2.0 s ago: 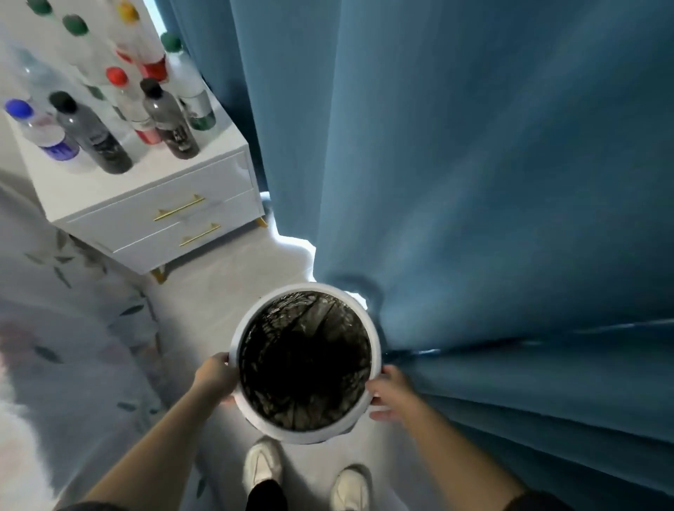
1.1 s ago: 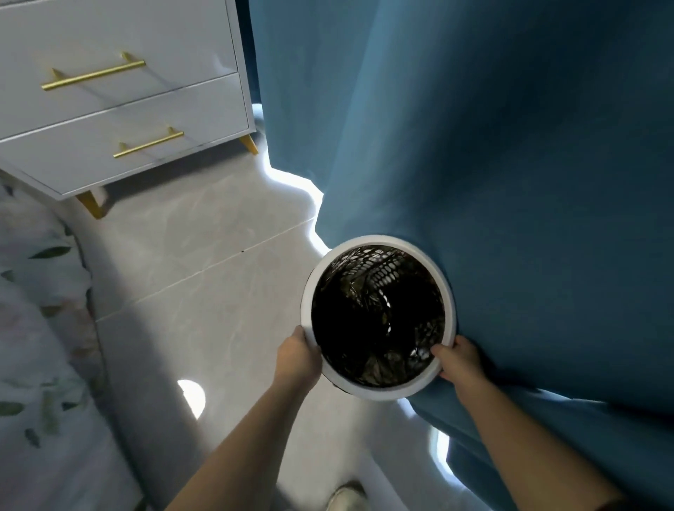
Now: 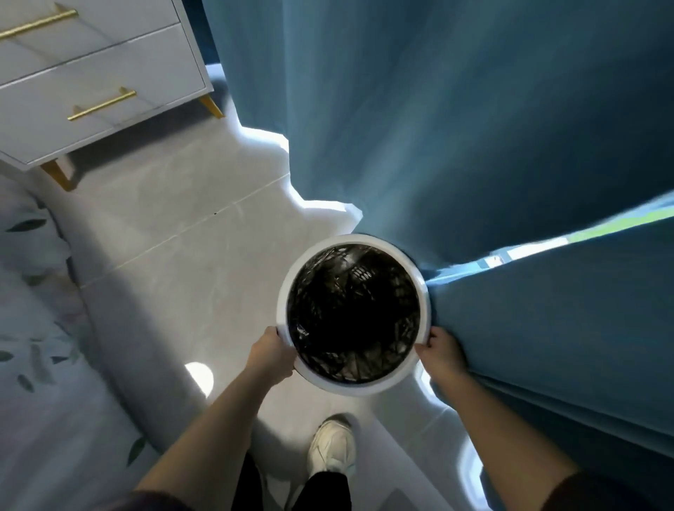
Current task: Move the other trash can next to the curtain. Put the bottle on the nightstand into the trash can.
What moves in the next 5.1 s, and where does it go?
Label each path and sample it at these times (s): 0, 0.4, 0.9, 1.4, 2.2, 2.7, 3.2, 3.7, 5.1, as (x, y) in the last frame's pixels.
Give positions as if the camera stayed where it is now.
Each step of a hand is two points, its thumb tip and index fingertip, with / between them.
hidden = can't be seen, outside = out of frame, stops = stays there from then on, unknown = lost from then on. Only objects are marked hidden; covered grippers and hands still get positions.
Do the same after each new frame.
white mesh trash can with black liner: (354, 314) (335, 374) (402, 429) (418, 389) (432, 397) stops
left hand: (292, 345)/(287, 341) (264, 399)/(255, 384) (327, 438)/(320, 427) (350, 396)/(343, 394) unknown
right hand: (413, 348)/(413, 345) (393, 423)/(397, 408) (454, 492)/(451, 476) (459, 448)/(461, 447) unknown

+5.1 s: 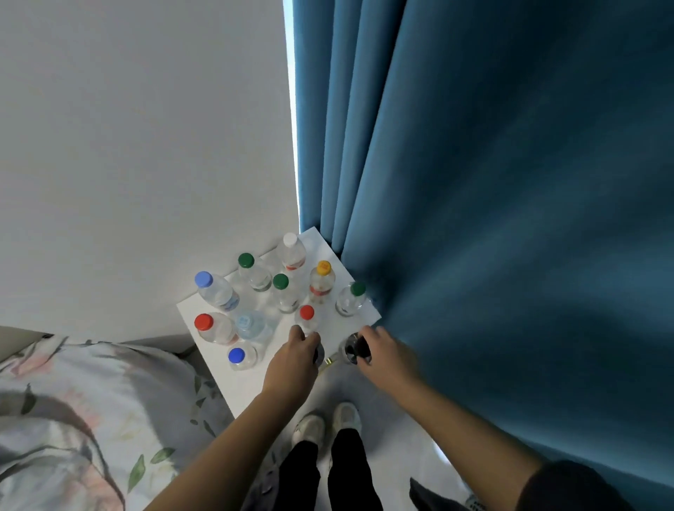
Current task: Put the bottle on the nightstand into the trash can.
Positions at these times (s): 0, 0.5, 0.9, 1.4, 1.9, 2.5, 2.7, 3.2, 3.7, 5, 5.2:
dark bottle with black cap and gray label: (314, 351) (417, 409) outside outside outside outside outside outside hidden hidden hidden
dark bottle with black cap and black label: (355, 349) (451, 427) outside outside outside outside outside outside hidden hidden hidden
left hand: (314, 357)/(317, 351) (431, 422)/(431, 407) outside outside outside outside outside outside outside outside outside
right hand: (358, 352)/(362, 337) (466, 440)/(478, 428) outside outside outside outside outside outside outside outside outside

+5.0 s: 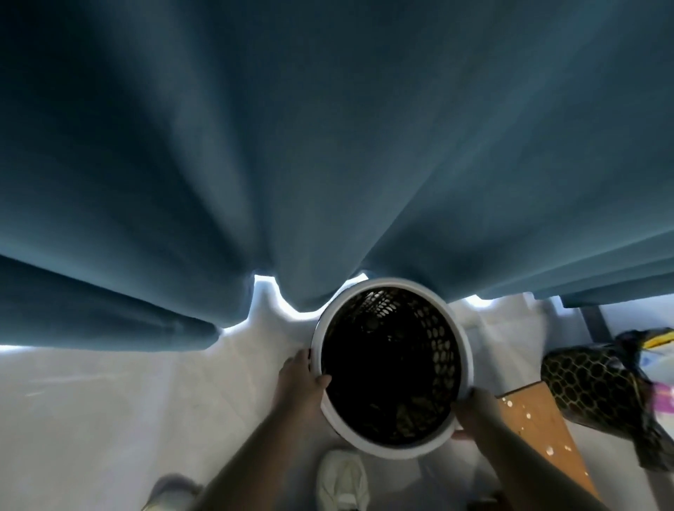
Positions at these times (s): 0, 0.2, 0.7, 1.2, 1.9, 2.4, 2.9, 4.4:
left hand: (327, 378)/(312, 359) (336, 382)/(302, 344) unknown
right hand: (453, 398)/(451, 403) (444, 399)/(460, 398) outside/(247, 344) unknown

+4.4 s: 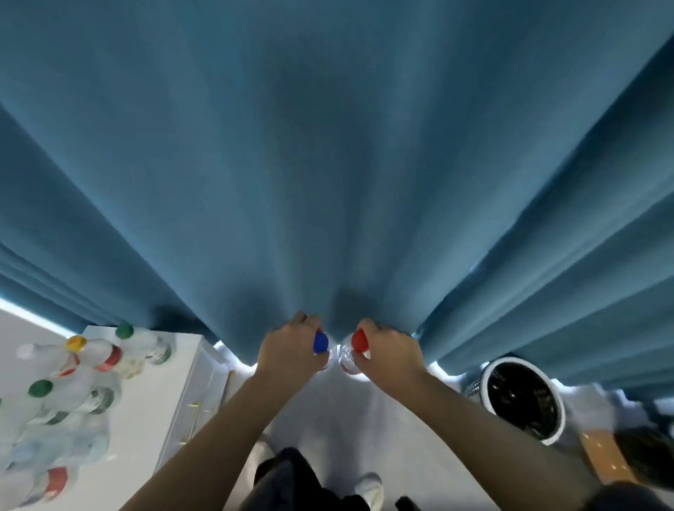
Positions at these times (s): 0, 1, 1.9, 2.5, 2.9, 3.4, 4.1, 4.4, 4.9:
small clear bottle with dark blue cap: (323, 351) (588, 359) (527, 397) (498, 401) (492, 401) (531, 394) (643, 375) hidden hidden
small clear bottle with red cap and red label: (353, 352) (639, 382) (540, 403) (515, 410) (516, 413) (527, 408) (666, 391) hidden hidden
left hand: (326, 344)/(320, 328) (603, 355)/(595, 342) (533, 398)/(529, 389) (500, 401)/(499, 393) (492, 397)/(494, 391) (498, 391)/(501, 387) (629, 399)/(616, 340) (663, 369)/(607, 320) (517, 412)/(432, 406)
right hand: (352, 342)/(362, 328) (665, 379)/(672, 374) (548, 402)/(551, 395) (522, 408)/(523, 402) (525, 412)/(523, 405) (535, 413)/(534, 405) (665, 398)/(671, 360) (666, 362)/(658, 314) (499, 390)/(478, 332)

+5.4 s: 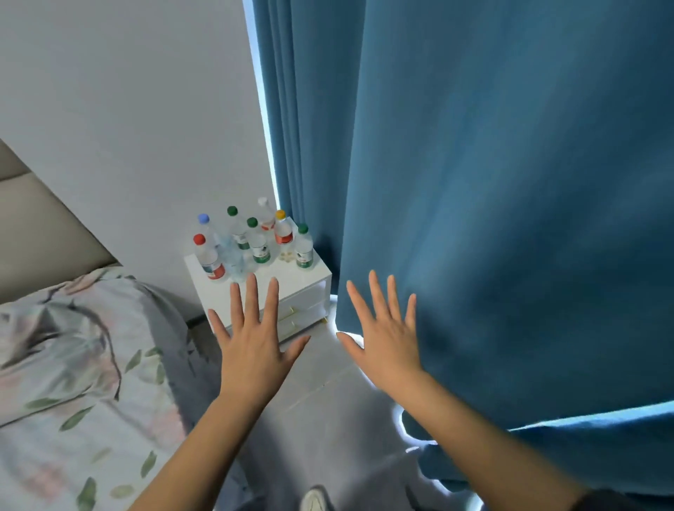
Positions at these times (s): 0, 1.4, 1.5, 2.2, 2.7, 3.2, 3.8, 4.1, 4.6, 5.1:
tall clear bottle with red cap: (209, 258) (209, 258) (209, 258) (212, 258) (202, 238) (199, 184) (290, 197) (329, 238) (397, 254) (487, 410)
clear bottle with yellow cap: (283, 231) (283, 231) (283, 231) (276, 231) (266, 224) (264, 188) (327, 197) (370, 244) (429, 279) (539, 493)
left hand: (307, 329)/(270, 285) (217, 233)/(195, 213) (212, 235)/(195, 216) (202, 248)/(202, 244) (191, 222)/(190, 219) (194, 159)/(193, 149) (286, 172)/(289, 158) (333, 212)/(337, 198) (405, 235)/(417, 225) (517, 407)/(540, 406)
right hand: (339, 328)/(353, 277) (279, 215)/(272, 196) (277, 216)/(271, 200) (278, 216)/(277, 216) (265, 207)/(267, 205) (266, 167)/(266, 160) (331, 175)/(333, 159) (378, 221)/(382, 202) (444, 265)/(462, 249) (579, 505)/(626, 502)

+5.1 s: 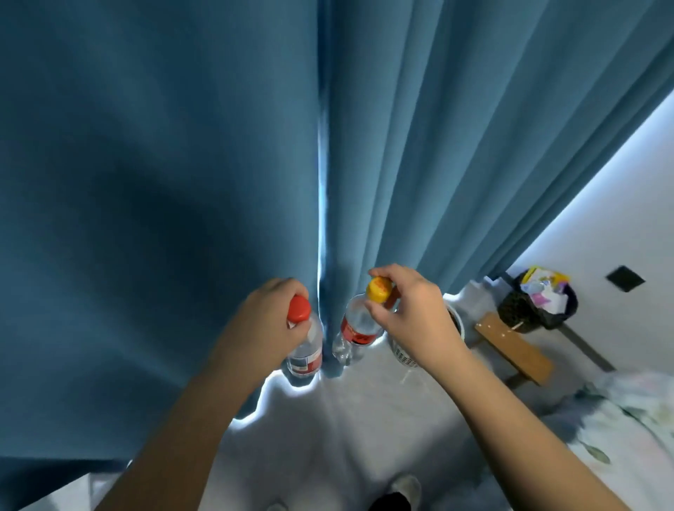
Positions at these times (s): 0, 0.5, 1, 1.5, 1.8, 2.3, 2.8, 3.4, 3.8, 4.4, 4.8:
tall clear bottle with red cap: (303, 339) (468, 313) (468, 281) (443, 301) (437, 313) (427, 327) (425, 326) (425, 326) hidden hidden hidden
clear bottle with yellow cap: (361, 322) (532, 299) (521, 281) (465, 313) (450, 329) (438, 338) (436, 342) (436, 342) (436, 342) hidden hidden
left hand: (305, 318)/(307, 300) (463, 297)/(464, 284) (466, 279)/(465, 273) (440, 305)/(439, 300) (435, 317)/(435, 313) (427, 331)/(426, 325) (427, 326)/(425, 317) (484, 261)/(455, 246) (461, 267)/(416, 263) outside outside
right hand: (369, 302)/(368, 274) (539, 282)/(540, 262) (537, 278)/(538, 269) (468, 312)/(468, 306) (451, 328)/(450, 321) (439, 336)/(437, 331) (446, 331)/(443, 320) (500, 266)/(498, 241) (468, 265)/(450, 235) (233, 440)/(197, 395) outside

